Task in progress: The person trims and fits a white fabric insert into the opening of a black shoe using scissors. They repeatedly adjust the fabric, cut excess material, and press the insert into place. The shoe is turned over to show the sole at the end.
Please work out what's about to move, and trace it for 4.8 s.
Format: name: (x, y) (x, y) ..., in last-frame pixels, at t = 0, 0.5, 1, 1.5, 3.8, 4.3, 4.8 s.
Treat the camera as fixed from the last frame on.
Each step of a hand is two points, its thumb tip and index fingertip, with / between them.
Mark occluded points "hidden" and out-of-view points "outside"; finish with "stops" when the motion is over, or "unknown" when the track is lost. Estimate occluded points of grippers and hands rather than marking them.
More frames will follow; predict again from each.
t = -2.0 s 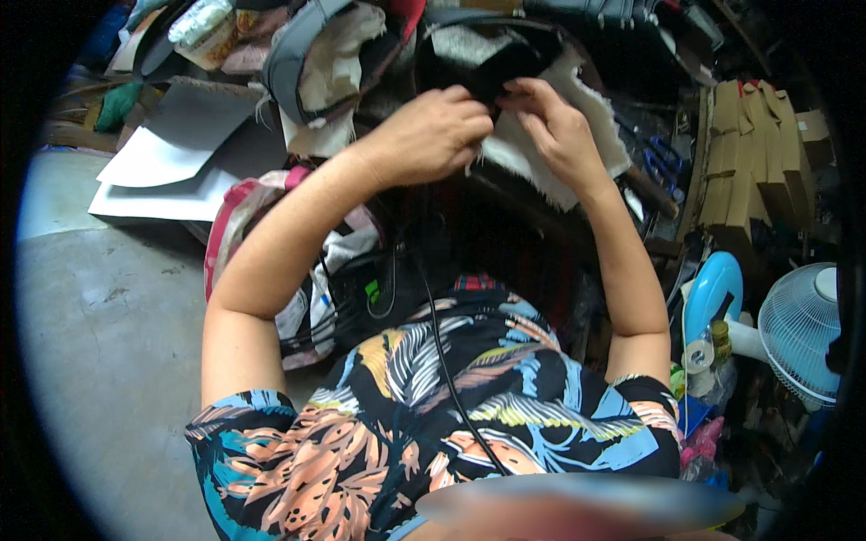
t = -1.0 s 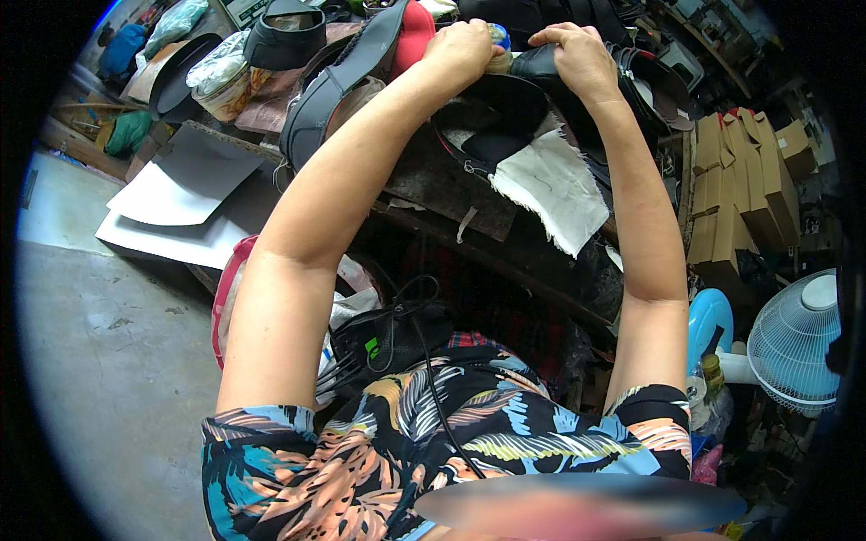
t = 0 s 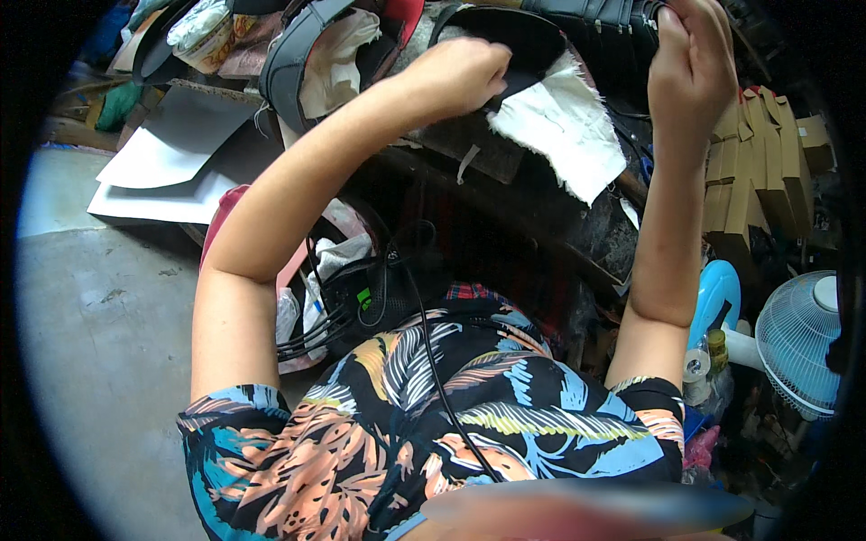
black shoe upper with white fabric lining: (528, 84) (515, 93) (514, 84) (520, 86) (514, 98) (516, 91) (514, 87)
left hand: (501, 81)/(495, 71) (486, 134)/(463, 118) (463, 115)/(462, 106) (461, 114)/(464, 107) (466, 125)/(466, 118) (473, 121)/(477, 117) (466, 117)/(461, 113)
right hand: (660, 21)/outside (544, 143)/(530, 112) (478, 157)/(491, 128) (480, 156)/(488, 137) (466, 187)/(475, 151) (465, 181)/(482, 146) (473, 156)/(490, 125)

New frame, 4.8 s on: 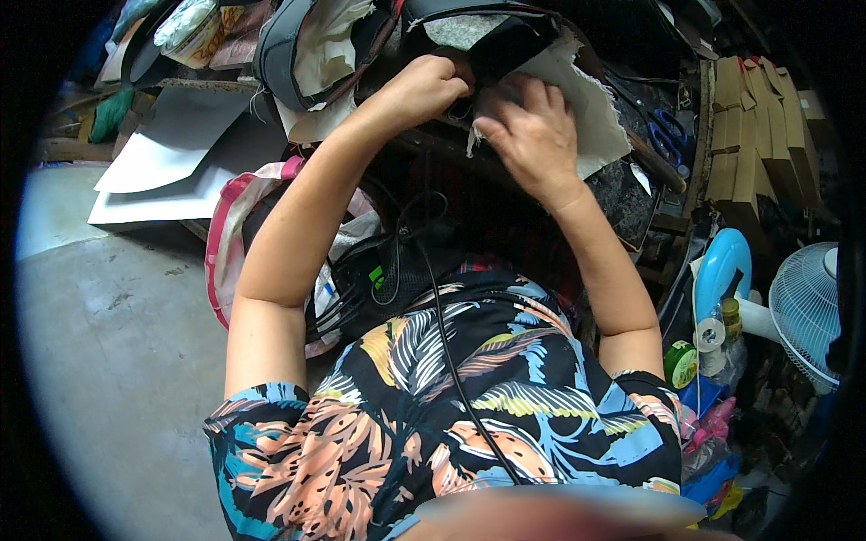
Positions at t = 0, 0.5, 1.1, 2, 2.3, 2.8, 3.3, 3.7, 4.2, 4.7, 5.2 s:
black shoe upper with white fabric lining: (514, 57) (517, 68) (510, 59) (502, 75) (500, 74) (497, 73) (497, 71) (495, 67) (495, 69) (492, 71) (488, 70)
left hand: (468, 87)/(462, 84) (463, 91)/(464, 87) (460, 52)/(466, 39) (515, 73)/(516, 28) (518, 82)/(515, 32) (514, 79)/(508, 37) (518, 54)/(510, 40) (513, 39)/(507, 33) (514, 41)/(510, 35) (520, 64)/(512, 38) (495, 50)/(505, 38)
right hand: (478, 126)/(493, 94) (487, 156)/(494, 122) (548, 56)/(568, 14) (543, 58)/(556, 16) (544, 68)/(556, 24) (561, 49)/(567, 18) (539, 57)/(564, 15) (536, 58)/(559, 17) (545, 54)/(564, 17) (544, 63)/(559, 15) (540, 64)/(560, 15)

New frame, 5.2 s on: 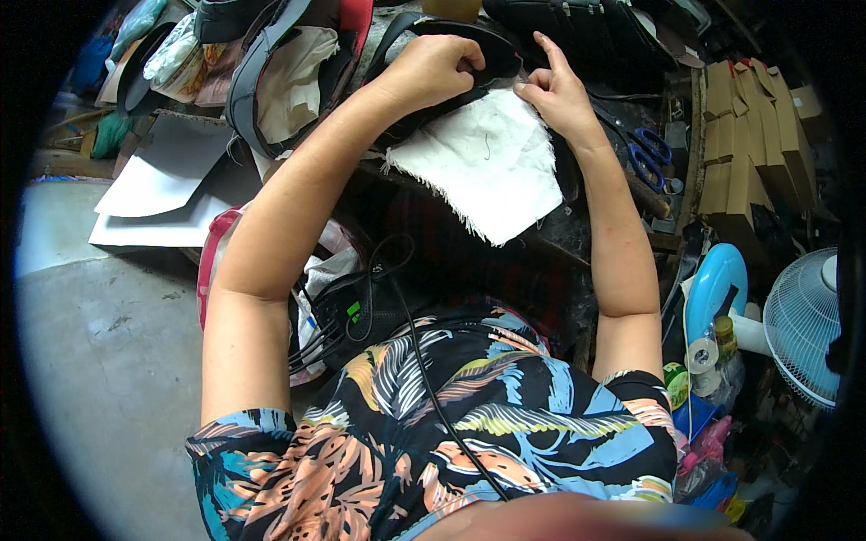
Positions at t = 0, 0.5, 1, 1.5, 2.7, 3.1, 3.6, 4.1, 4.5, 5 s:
black shoe upper with white fabric lining: (463, 100) (464, 104) (463, 101) (470, 101) (472, 99) (473, 99) (468, 99) (495, 75) (493, 83) (498, 82)
blue-handled scissors: (635, 147) (635, 147) (635, 147) (628, 134) (620, 112) (617, 120) (613, 139) stops
left hand: (468, 79)/(479, 65) (485, 86)/(483, 83) (476, 93)/(484, 83) (496, 56)/(503, 47) (496, 66)/(508, 39) (458, 76)/(478, 61) (460, 74)/(472, 60) (431, 114)/(440, 103) (417, 136)/(438, 112) (464, 121)/(441, 106)
right hand: (516, 89)/(536, 36) (516, 91)/(534, 37) (506, 74)/(532, 26) (644, 142)/(650, 129) (644, 135)/(649, 115) (638, 139)/(647, 121) (513, 67)/(537, 39) (549, 33)/outside (499, 116)/(474, 93) (495, 132)/(488, 105)

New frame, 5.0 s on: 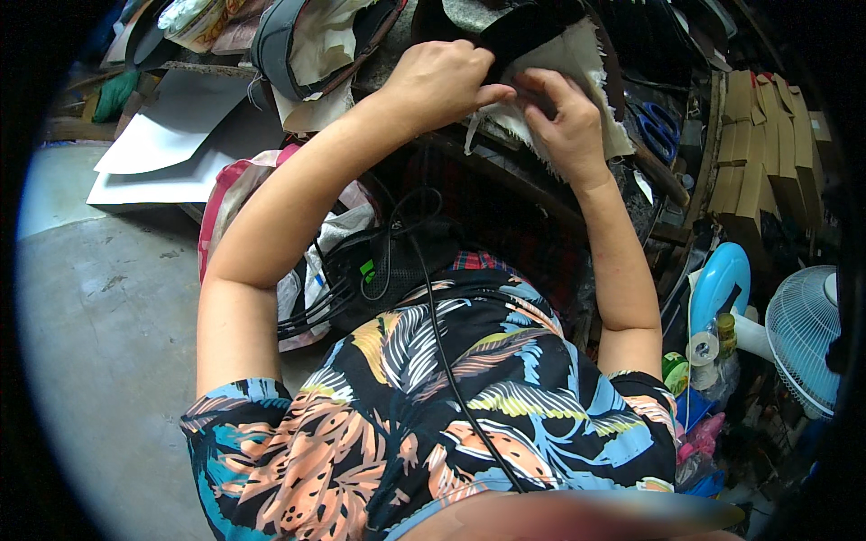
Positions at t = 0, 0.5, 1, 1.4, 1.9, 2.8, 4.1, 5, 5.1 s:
black shoe upper with white fabric lining: (536, 51) (531, 49) (532, 48) (529, 52) (529, 57) (529, 71) (521, 73) stops
left hand: (498, 85)/(474, 68) (472, 68)/(473, 64) (481, 70)/(486, 64) (478, 69)/(489, 64) (481, 69)/(490, 67) (490, 85)/(489, 75) (467, 79)/(466, 73) (470, 110)/(466, 93) (459, 114)/(469, 96)
right hand: (528, 100)/(524, 72) (519, 109)/(499, 86) (515, 103)/(496, 81) (523, 110)/(512, 88) (505, 119)/(491, 95) (490, 133)/(476, 120) (480, 162)/(474, 125) (477, 172)/(465, 141) (476, 175)/(465, 147)

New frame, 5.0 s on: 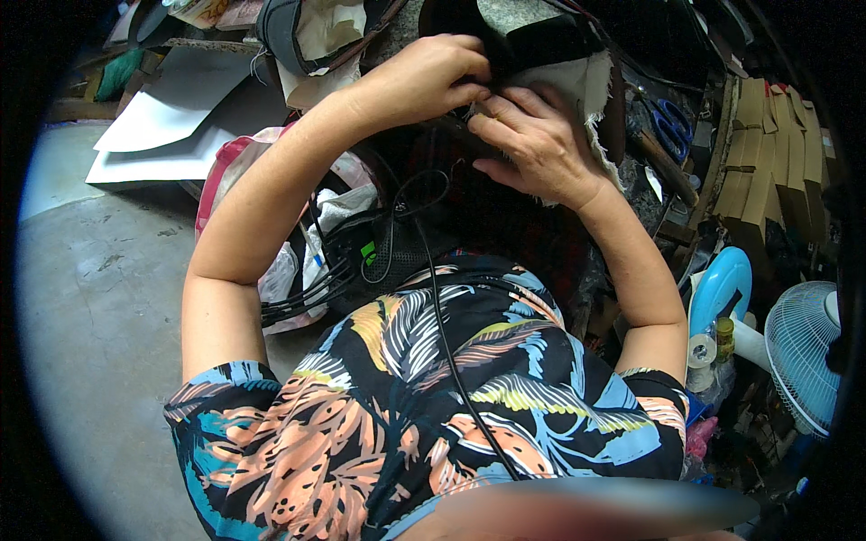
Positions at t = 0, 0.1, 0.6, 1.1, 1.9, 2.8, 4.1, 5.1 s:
black shoe upper with white fabric lining: (539, 65) (539, 63) (535, 64) (551, 65) (540, 57) (527, 62) (522, 54) (530, 67)
wooden-handled hammer: (655, 154) (655, 154) (655, 154) (655, 154) (650, 149) (599, 67) (547, 111) (594, 69)
left hand: (482, 93)/(479, 75) (470, 96)/(482, 79) (442, 98)/(483, 89) (470, 86)/(499, 78) (469, 87)/(504, 61) (450, 85)/(468, 75) (438, 69)/(464, 42) (471, 104)/(494, 99)
right hand: (486, 157)/(475, 124) (484, 160)/(475, 131) (478, 203)/(471, 177) (619, 72)/(637, 37) (647, 163)/(666, 140) (588, 106)/(608, 65) (559, 142)/(570, 109) (605, 99)/(612, 69)

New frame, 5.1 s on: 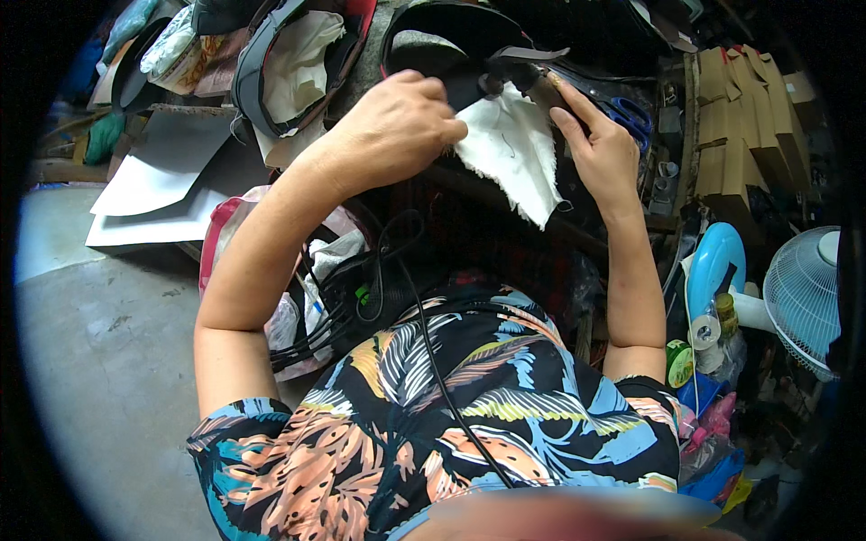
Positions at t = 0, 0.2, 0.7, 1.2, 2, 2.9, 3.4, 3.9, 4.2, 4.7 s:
black shoe upper with white fabric lining: (480, 92) (482, 90) (471, 92) (450, 95) (449, 95) (448, 101) (451, 103) (449, 94) (440, 87) (433, 84)
wooden-handled hammer: (536, 81) (565, 69) (561, 87) (594, 110) (607, 154) (607, 154) (607, 154) (607, 154) (597, 145) (498, 92)
left hand: (433, 137)/(452, 128) (432, 126)/(441, 122) (459, 84)/(473, 68) (478, 83)/(491, 64) (488, 76)/(491, 67) (476, 94)/(479, 78) (472, 109)/(484, 97) (397, 72)/(382, 27) (370, 47)/(366, 24) (375, 45)/(368, 21)
right hand: (555, 106)/(559, 76) (577, 102)/(579, 74) (569, 108)/(573, 84) (597, 138)/(609, 112) (510, 128)/(508, 111) (509, 118)/(508, 73) (509, 124)/(504, 101) (508, 141)/(505, 104) (607, 161)/(623, 135) (525, 115)/(519, 83)

